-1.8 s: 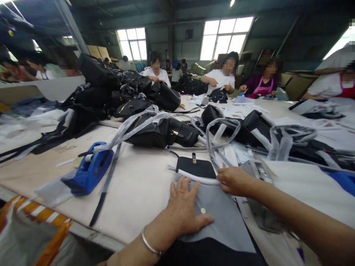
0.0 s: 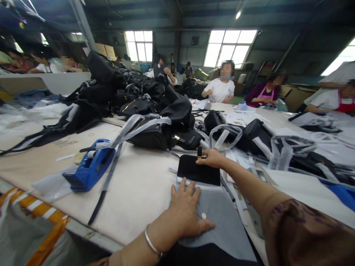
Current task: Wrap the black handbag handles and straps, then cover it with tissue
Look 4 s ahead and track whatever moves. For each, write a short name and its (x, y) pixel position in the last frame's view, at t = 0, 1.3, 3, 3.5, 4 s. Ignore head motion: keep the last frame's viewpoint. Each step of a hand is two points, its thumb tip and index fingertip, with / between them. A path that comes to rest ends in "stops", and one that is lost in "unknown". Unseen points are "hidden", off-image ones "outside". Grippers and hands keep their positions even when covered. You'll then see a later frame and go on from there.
black handbag with gold clasp: (208, 222) (193, 263) outside outside outside
left hand: (217, 228)/(201, 187) (185, 227)/(174, 189) (184, 231)/(172, 191) unknown
right hand: (197, 162)/(202, 160) (204, 215)/(210, 226) (209, 243)/(201, 227) (230, 224)/(227, 223) unknown

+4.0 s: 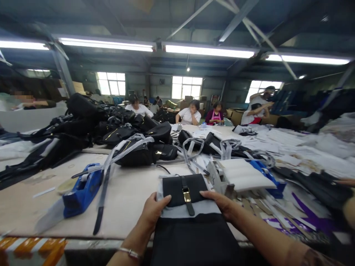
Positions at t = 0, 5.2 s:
left hand: (172, 196)/(167, 195) (167, 200)/(164, 210)

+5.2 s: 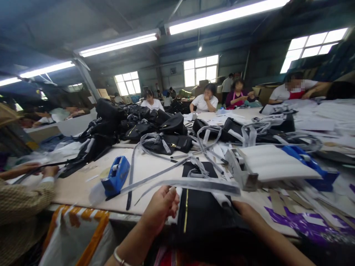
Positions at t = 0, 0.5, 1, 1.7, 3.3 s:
black handbag with gold clasp: (205, 211) (199, 210) (195, 210) (191, 209) (203, 211)
left hand: (176, 188)/(176, 196) (189, 174)/(187, 171) (172, 191)/(173, 188) (165, 205)/(166, 206) (221, 189)/(211, 179)
right hand: (228, 210)/(228, 210) (229, 207)/(228, 212) (211, 176)/(211, 178) (209, 200)/(210, 208) (216, 205)/(220, 206)

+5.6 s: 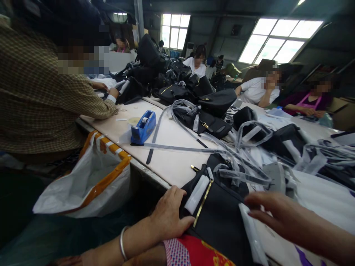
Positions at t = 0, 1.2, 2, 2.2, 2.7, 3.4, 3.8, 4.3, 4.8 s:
black handbag with gold clasp: (219, 214) (217, 217) (228, 222) (229, 224) (230, 225) (224, 225) (226, 222) (224, 222) (226, 224)
left hand: (190, 221)/(187, 198) (186, 225)/(191, 213) (207, 244)/(206, 225) (205, 244)/(205, 226) (203, 227)/(209, 208) (211, 220)/(207, 228) (199, 206)/(200, 220) (190, 205)/(189, 216) (190, 204)/(187, 210)

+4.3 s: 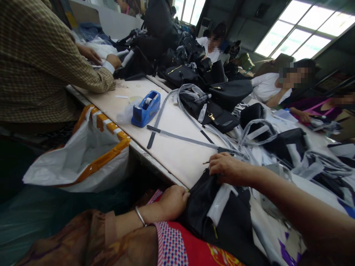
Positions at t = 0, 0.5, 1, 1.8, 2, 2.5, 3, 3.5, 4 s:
black handbag with gold clasp: (222, 214) (225, 217) (226, 214) (228, 217) (230, 220) (226, 213) (226, 208) (230, 211) (229, 212)
left hand: (189, 194)/(187, 204) (190, 193)/(186, 199) (202, 230)/(195, 200) (193, 224)/(194, 209) (196, 218)/(195, 209) (197, 212)/(196, 215) (197, 207)/(194, 207) (210, 179)/(206, 174) (224, 172)/(214, 173)
right hand: (219, 182)/(212, 180) (209, 195)/(210, 200) (208, 190)/(195, 185) (205, 189)/(199, 188) (208, 199)/(203, 199) (223, 181)/(221, 172) (218, 171)/(219, 172) (237, 167)/(233, 158) unknown

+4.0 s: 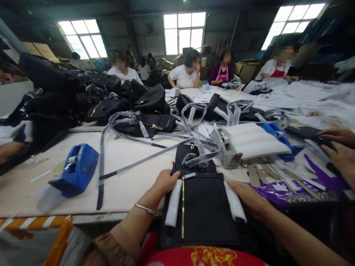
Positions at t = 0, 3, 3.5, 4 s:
white foam sheet: (252, 139) (251, 141) (253, 140) (251, 131)

